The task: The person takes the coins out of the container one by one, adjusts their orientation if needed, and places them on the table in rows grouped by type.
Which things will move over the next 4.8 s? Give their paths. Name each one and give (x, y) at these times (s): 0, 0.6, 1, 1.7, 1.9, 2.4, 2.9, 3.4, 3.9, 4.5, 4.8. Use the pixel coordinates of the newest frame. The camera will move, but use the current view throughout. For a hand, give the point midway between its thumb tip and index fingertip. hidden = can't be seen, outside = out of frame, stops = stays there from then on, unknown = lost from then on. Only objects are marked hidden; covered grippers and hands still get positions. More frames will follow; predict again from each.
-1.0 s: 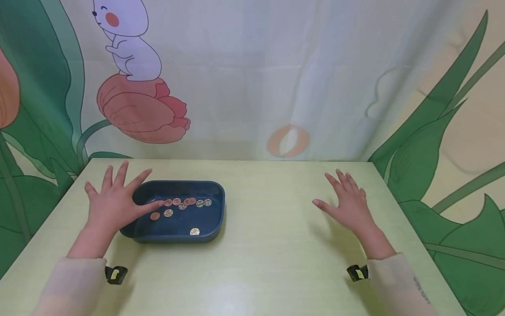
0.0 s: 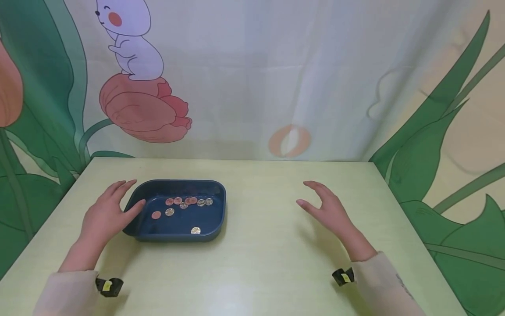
left hand: (150, 189) (144, 188) (138, 188) (134, 195) (135, 195) (138, 198) (139, 200) (139, 200) (138, 201) stops
right hand: (297, 189) (287, 187) (276, 184) (255, 178) (249, 174) (228, 173) (210, 175) (191, 190) (190, 209) (193, 217) (194, 222)

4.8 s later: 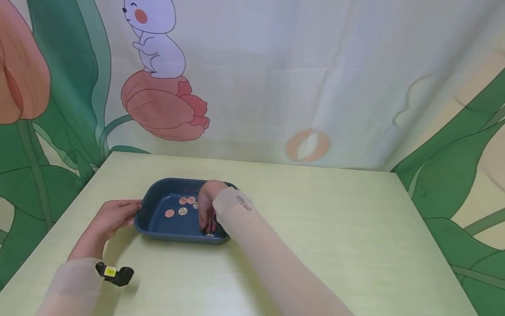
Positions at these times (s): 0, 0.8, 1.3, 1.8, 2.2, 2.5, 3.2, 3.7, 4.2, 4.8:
gold coin: (210, 235) hidden hidden hidden hidden hidden hidden hidden hidden (164, 234)
right hand: (207, 223) (218, 221) (215, 209) (219, 220) (217, 227) (211, 230) (198, 231) (191, 230) (185, 229) (174, 228)

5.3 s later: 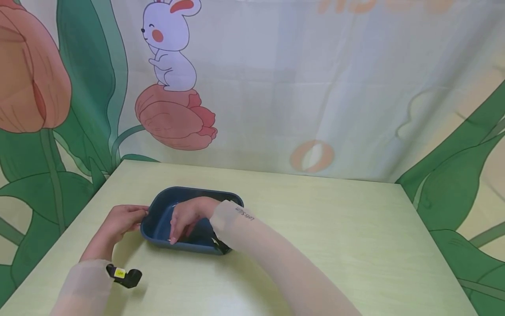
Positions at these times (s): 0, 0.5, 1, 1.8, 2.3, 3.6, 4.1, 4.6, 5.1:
gold coin: (171, 241) (170, 236) (172, 230) (180, 211) (196, 201) (255, 212) (261, 219) stops
right hand: (179, 236) (180, 231) (182, 223) (189, 206) (204, 197) (259, 208) (264, 215) stops

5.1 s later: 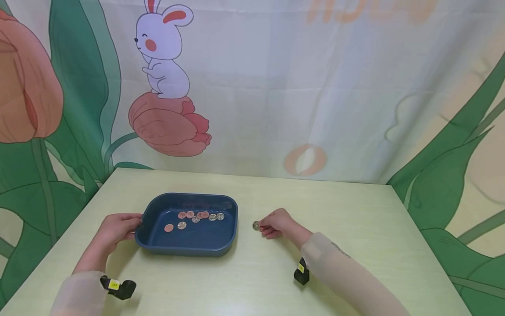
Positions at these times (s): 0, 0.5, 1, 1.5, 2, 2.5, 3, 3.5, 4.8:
right hand: (258, 220) (262, 221) (262, 221) (262, 221) (262, 212) (240, 195) (203, 186) (189, 200) (189, 218)

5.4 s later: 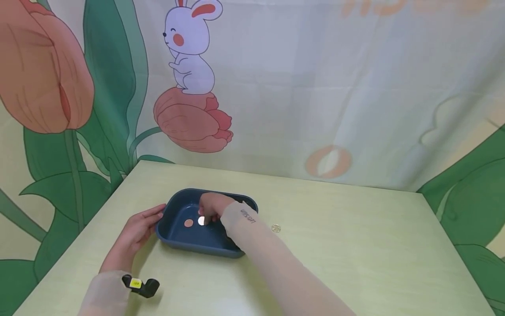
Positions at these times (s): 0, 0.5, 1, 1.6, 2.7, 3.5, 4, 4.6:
gold coin: (202, 221) (200, 220) (202, 211) (201, 201) (272, 212) (292, 228) stops
right hand: (209, 216) (207, 213) (209, 205) (209, 197) (273, 208) (293, 222) stops

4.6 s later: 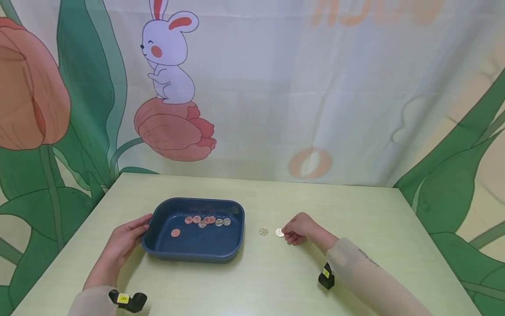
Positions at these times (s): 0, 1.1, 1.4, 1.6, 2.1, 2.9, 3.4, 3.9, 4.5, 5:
gold coin: (219, 222) (219, 222) (219, 222) (219, 222) (219, 222) hidden hidden hidden hidden (208, 231)
right hand: (280, 227) (279, 220) (272, 208) (267, 203) (237, 195) (212, 208) (215, 215) (214, 220) stops

